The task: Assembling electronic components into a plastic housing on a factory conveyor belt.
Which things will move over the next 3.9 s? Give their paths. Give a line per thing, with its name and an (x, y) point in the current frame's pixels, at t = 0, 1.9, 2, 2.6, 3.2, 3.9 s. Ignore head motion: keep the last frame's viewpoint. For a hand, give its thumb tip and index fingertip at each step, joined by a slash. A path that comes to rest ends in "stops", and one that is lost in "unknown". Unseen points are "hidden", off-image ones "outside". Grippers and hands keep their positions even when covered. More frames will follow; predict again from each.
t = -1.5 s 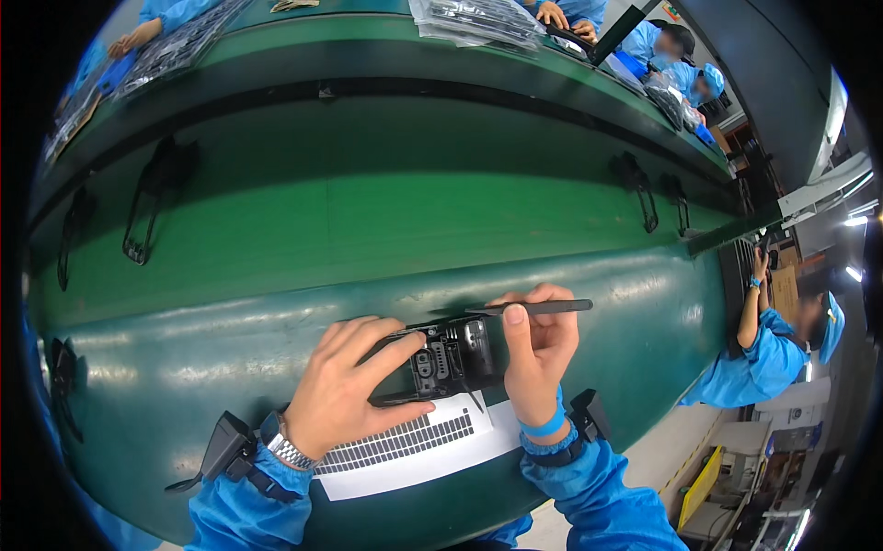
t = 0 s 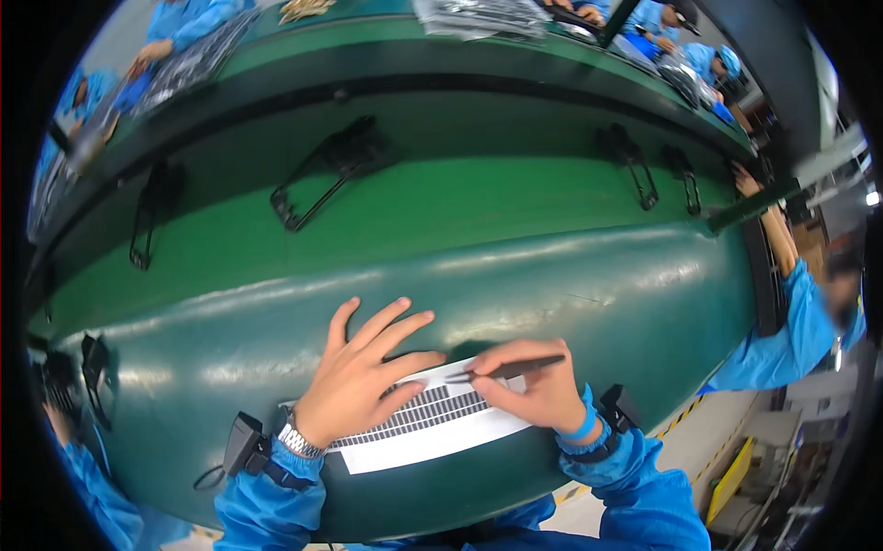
black tweezers: (508, 369) (520, 378) (521, 376) (588, 282) (638, 263) (640, 274)
black plastic housing: (632, 165) (632, 165) (632, 165) (632, 165) (632, 165) (548, 158)
left hand: (420, 390)/(437, 363) (434, 394)/(456, 374) (435, 395)/(456, 374) (426, 394)/(442, 373) (529, 180)/(507, 168) (412, 138)/(415, 139)
right hand: (481, 382)/(480, 366) (492, 391)/(490, 376) (493, 391)/(491, 376) (556, 283)/(561, 267) (621, 239)/(623, 235) (621, 247)/(622, 244)

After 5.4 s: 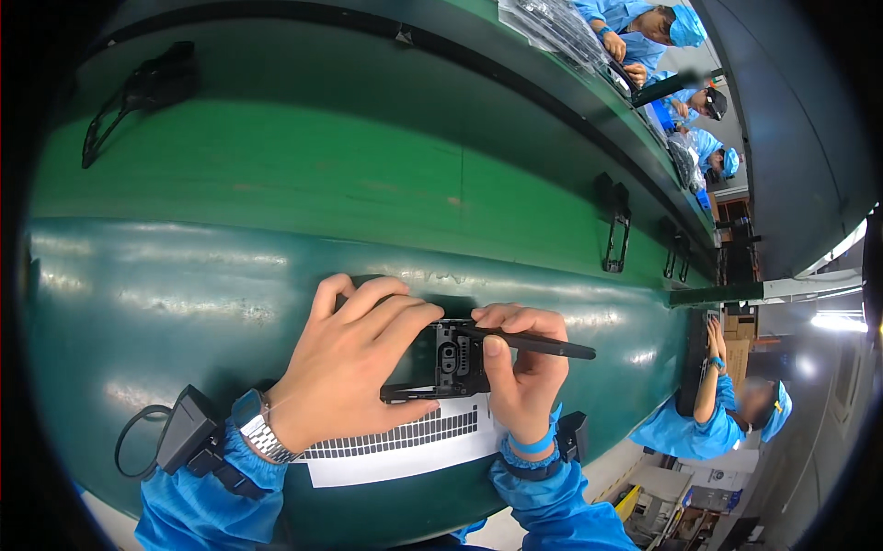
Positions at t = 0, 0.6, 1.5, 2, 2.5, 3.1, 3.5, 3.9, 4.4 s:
black tweezers: (531, 343) (526, 344) (523, 344) (542, 337) (604, 313) (602, 318) (603, 314) (486, 434) (491, 428)
black plastic housing: (439, 360) (437, 360) (435, 358) (433, 357) (406, 277) (316, 84) stops
black plastic housing: (614, 220) (614, 220) (614, 220) (614, 220) (614, 220) (557, 190) (576, 203) (470, 357) (452, 349)
left hand: (430, 405)/(434, 318) (430, 404)/(434, 316) (427, 402)/(436, 332) (420, 403)/(438, 332) (402, 333)/(437, 232) (545, 210)/(529, 133) (496, 225)/(523, 139) (398, 387)/(443, 295) (422, 404)/(460, 295)
right hand: (481, 336)/(506, 321) (475, 336)/(500, 320) (472, 336)/(495, 319) (505, 332)/(534, 314) (605, 299)/(601, 294) (605, 299)/(600, 297) (592, 299)/(590, 289) (445, 439)/(448, 425) (456, 430)/(457, 415)

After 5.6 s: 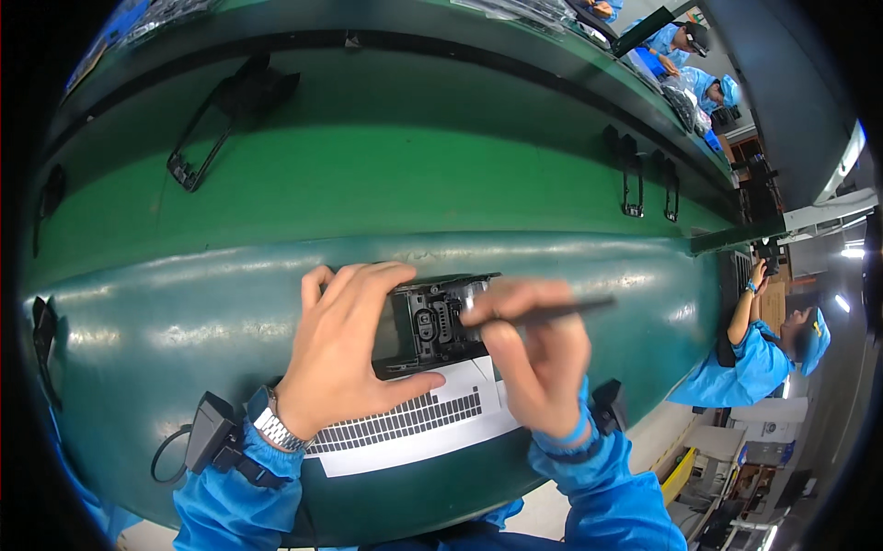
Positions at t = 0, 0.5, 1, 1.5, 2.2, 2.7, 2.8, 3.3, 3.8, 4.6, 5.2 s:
black tweezers: (541, 313) (505, 263) (506, 266) (551, 266) (603, 266) (526, 395) (530, 400) (534, 404) (537, 404) (555, 400) (637, 270)
black plastic housing: (428, 325) (428, 322) (430, 324) (436, 321) (400, 122) (362, 131) stops
left hand: (422, 376)/(409, 275) (435, 366)/(409, 284) (439, 368)/(415, 284) (433, 370)/(420, 296) (423, 158)/(406, 88) (461, 380)/(487, 324) (465, 388)/(491, 338) (471, 390)/(499, 355) (478, 389)/(504, 356) (493, 389)/(523, 356) (526, 289)/(534, 229)
right hand: (483, 334)/(500, 309) (467, 273)/(477, 253) (466, 275)/(477, 257) (510, 268)/(524, 250) (582, 253)/(594, 245) (496, 404)/(497, 390) (495, 407)/(493, 393) (497, 411)/(496, 398) (503, 411)/(501, 398) (520, 408)/(520, 395) (631, 265)/(632, 250)

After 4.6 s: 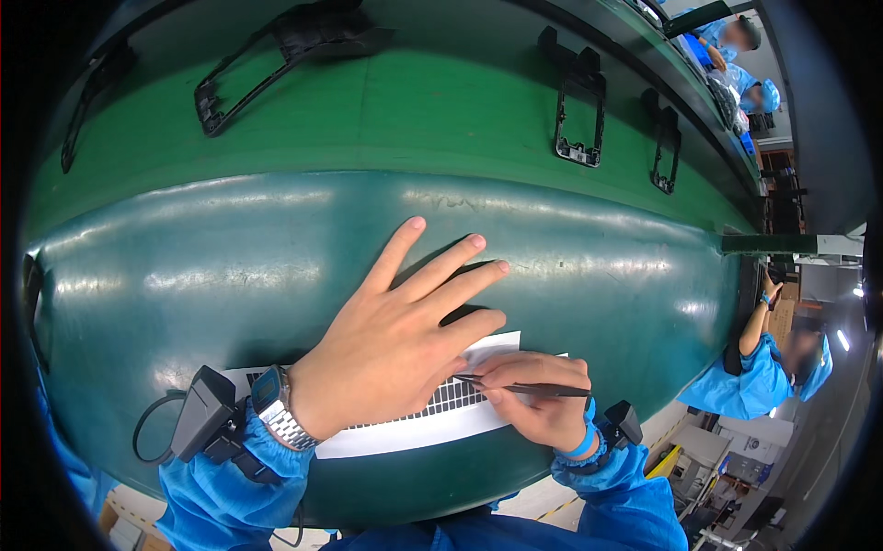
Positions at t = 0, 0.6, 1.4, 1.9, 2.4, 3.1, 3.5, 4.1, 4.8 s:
black tweezers: (527, 387) (650, 244) (634, 247) (538, 230) (528, 239) (530, 239) stops
black plastic housing: (577, 96) (577, 96) (487, 226) (441, 303) (424, 298) (432, 299) (436, 299) (439, 299) (444, 299)
left hand: (455, 364)/(494, 329) (501, 247)/(519, 172) (397, 273)/(448, 158) (409, 347)/(423, 241) (418, 346)/(427, 249) (421, 346)/(425, 263) (423, 346)/(430, 265) (423, 344)/(433, 261) unknown
right hand: (485, 391)/(486, 375) (642, 236)/(646, 219) (624, 239)/(634, 222) (488, 242)/(504, 204) (476, 252)/(495, 218) (475, 246)/(493, 229) (480, 246)/(498, 228) stops

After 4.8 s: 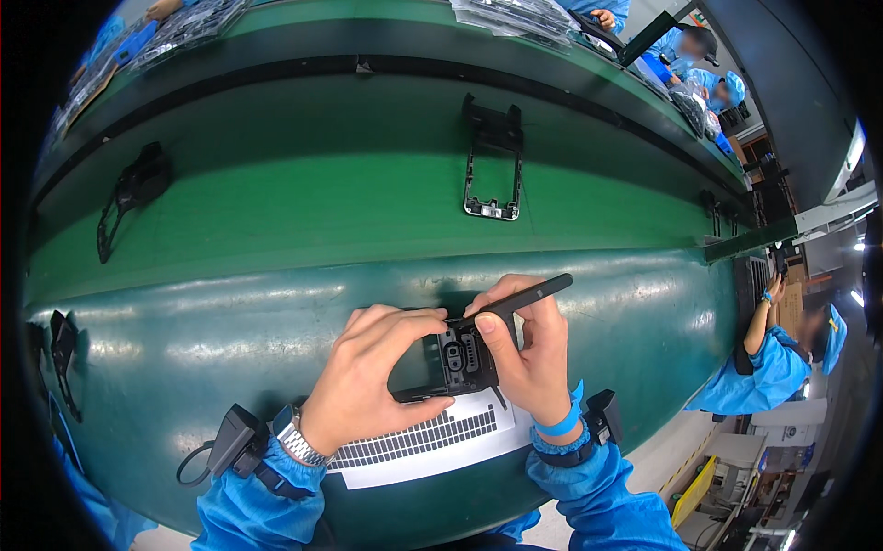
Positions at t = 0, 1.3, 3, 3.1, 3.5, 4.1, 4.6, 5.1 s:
black tweezers: (516, 300) (612, 289) (536, 419) (534, 419) (549, 430) stops
black plastic housing: (448, 358) (330, 131) (239, 182) stops
right hand: (476, 314)/(490, 297) (605, 283)/(611, 271) (508, 429)/(508, 413) (507, 429)/(507, 413) (519, 432)/(523, 422) stops

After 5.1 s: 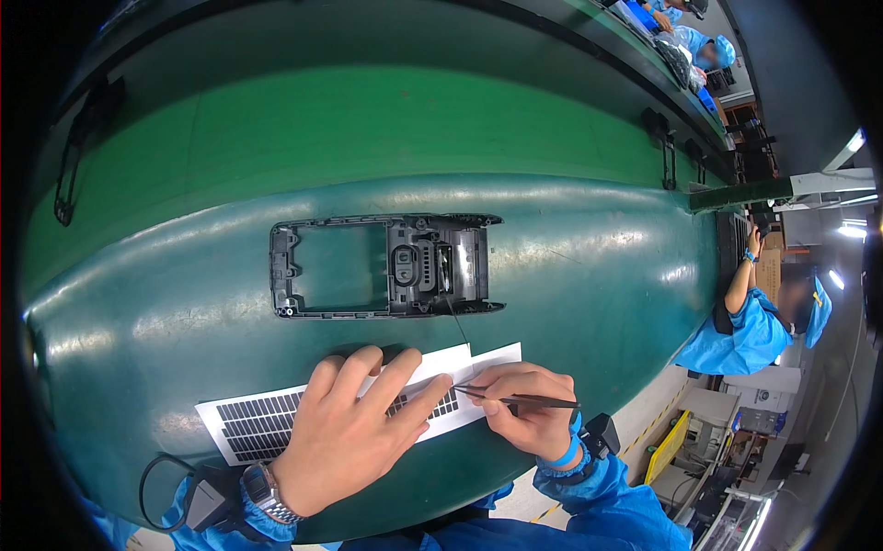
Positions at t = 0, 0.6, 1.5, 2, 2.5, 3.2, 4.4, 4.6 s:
black tweezers: (517, 399) (576, 362) (509, 238) (502, 241) (501, 242) (498, 243) (611, 225) (634, 239)
black plastic housing: (388, 266) (388, 266) (402, 290) (395, 289) (396, 289) (394, 289) (357, 19) (385, 22)
right hand: (481, 400)/(486, 392) (525, 375)/(547, 349) (453, 247)/(464, 224) (447, 248)/(460, 226) (447, 250)/(462, 226) (444, 252)/(459, 227) (606, 207)/(602, 195) (633, 218)/(626, 208)

